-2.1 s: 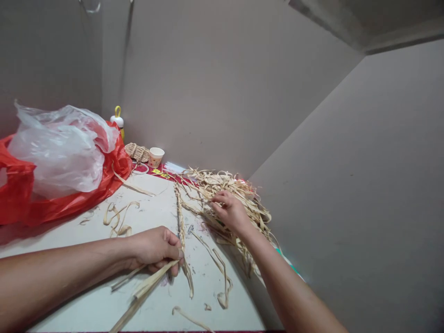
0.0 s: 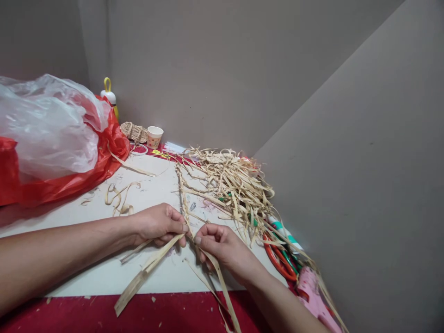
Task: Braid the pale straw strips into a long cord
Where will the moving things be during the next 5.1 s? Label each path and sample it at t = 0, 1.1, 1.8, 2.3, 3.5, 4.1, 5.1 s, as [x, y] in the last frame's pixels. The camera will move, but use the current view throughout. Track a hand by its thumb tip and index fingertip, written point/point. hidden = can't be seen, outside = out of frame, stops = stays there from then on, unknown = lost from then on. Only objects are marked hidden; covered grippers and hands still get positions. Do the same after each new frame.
long pale straw strip: [221, 280] [219, 287] [220, 286] [215, 296] [218, 296] [219, 298] [225, 299]
left hand: [195, 231]/[186, 239] [190, 229]/[183, 238] [183, 230]/[178, 237] [185, 234]/[188, 244] [184, 220]/[187, 223] [193, 226]/[189, 245] [197, 231]/[179, 235]
right hand: [194, 238]/[198, 245] [181, 229]/[177, 238] [185, 225]/[197, 242] [184, 225]/[191, 247] [190, 226]/[191, 239] [185, 229]/[189, 246] [193, 230]/[202, 248]

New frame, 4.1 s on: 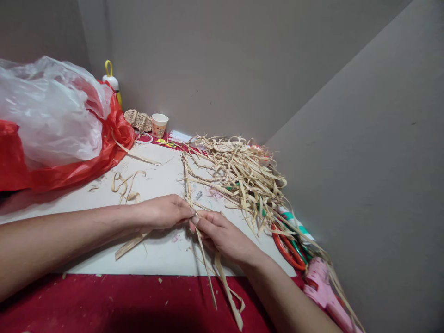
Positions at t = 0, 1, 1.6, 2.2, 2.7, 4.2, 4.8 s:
long pale straw strip: [224, 282] [230, 283] [231, 284] [229, 280] [231, 279] [185, 281] [177, 289]
left hand: [198, 213]/[194, 231] [202, 218]/[183, 222] [197, 219]/[183, 227] [195, 214]/[184, 221] [193, 217]/[186, 227] [196, 216]/[186, 226] [189, 218]/[185, 230]
right hand: [190, 216]/[194, 233] [199, 217]/[207, 234] [194, 216]/[201, 235] [199, 219]/[204, 236] [195, 216]/[195, 230] [190, 219]/[192, 226] [190, 217]/[194, 232]

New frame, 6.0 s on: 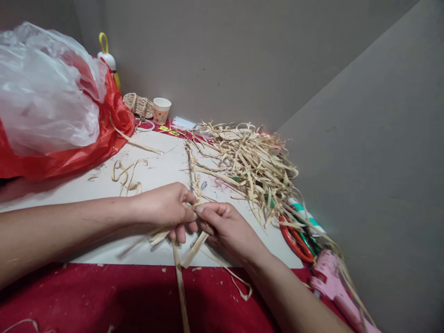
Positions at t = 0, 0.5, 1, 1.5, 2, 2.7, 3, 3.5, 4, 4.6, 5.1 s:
long pale straw strip: [180, 285] [181, 284] [181, 283] [184, 293] [182, 274] [163, 231] [165, 239] [174, 248] [164, 252] stops
left hand: [198, 221]/[200, 223] [205, 212]/[202, 221] [202, 214]/[199, 229] [206, 232]/[209, 227] [193, 225]/[199, 209] [177, 195]/[170, 196] [196, 189]/[196, 190] [198, 199]/[195, 197] [198, 208]/[196, 206] [208, 207]/[201, 206] [204, 207]/[197, 205]
right hand: [196, 205]/[204, 230] [199, 211]/[201, 228] [198, 212]/[202, 228] [195, 213]/[203, 223] [202, 209]/[196, 212] [205, 211]/[197, 216] [201, 212]/[194, 217] [202, 211]/[195, 216] [202, 210]/[196, 214] [197, 210]/[191, 216] [200, 211]/[193, 216]

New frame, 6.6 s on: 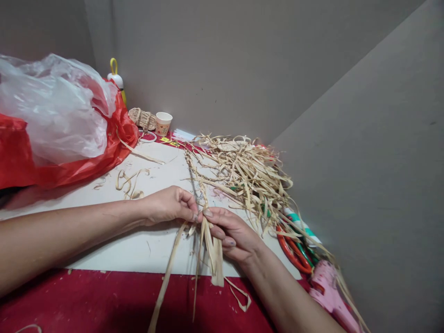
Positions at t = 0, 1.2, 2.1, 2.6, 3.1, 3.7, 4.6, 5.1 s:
long pale straw strip: [166, 276] [165, 269] [166, 258] [161, 266] [157, 266] [156, 267] [138, 256] [152, 262]
left hand: [209, 220]/[198, 218] [204, 215]/[205, 215] [203, 205]/[198, 212] [202, 202]/[198, 211] [195, 215]/[192, 217] [195, 218]/[190, 222] [198, 217]/[192, 220] [202, 217]/[192, 219]
right hand: [205, 213]/[206, 224] [203, 212]/[208, 229] [197, 221]/[190, 218] [204, 206]/[204, 222] [204, 207]/[211, 231] [193, 218]/[199, 228] [196, 225]/[200, 231] [197, 227]/[206, 238]

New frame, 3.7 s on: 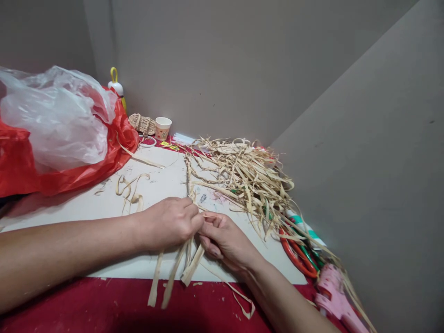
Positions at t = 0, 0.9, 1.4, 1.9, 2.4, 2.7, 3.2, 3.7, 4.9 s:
long pale straw strip: [157, 273] [138, 262] [152, 268] [153, 264] [153, 274] [144, 268] [143, 267] [137, 265] [144, 306]
left hand: [195, 223]/[190, 227] [199, 221]/[193, 224] [202, 221]/[193, 223] [200, 218]/[191, 225] [204, 220]/[198, 229] [205, 224]/[201, 227] [207, 219]/[201, 226] [202, 222]/[201, 229] [190, 242]/[196, 241]
right hand: [193, 223]/[200, 233] [196, 230]/[201, 235] [197, 232]/[206, 243] [201, 223]/[201, 241] [193, 225]/[192, 251] [196, 235]/[193, 241] [208, 214]/[209, 228] [199, 218]/[205, 239] [191, 226]/[208, 243]

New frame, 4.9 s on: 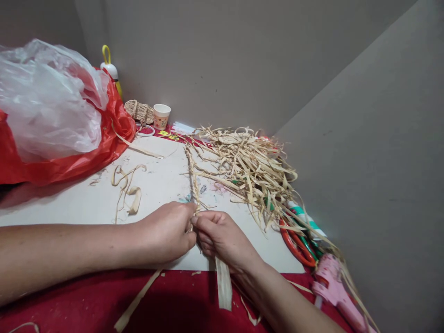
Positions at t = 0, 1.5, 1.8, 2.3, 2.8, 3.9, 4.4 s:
braided straw cord: [193, 180] [192, 183] [192, 182] [192, 184] [188, 180] [197, 179] [205, 181]
long pale straw strip: [141, 296] [175, 280] [175, 279] [168, 289] [206, 299] hidden [207, 320]
left hand: [188, 233]/[194, 232] [197, 221]/[186, 227] [197, 217]/[189, 230] [204, 218]/[195, 229] [208, 218]/[196, 229] [196, 235]/[196, 241] [199, 230]/[201, 229]
right hand: [190, 217]/[207, 234] [195, 222]/[204, 238] [199, 220]/[199, 239] [184, 239]/[187, 250] [206, 213]/[199, 216] unknown

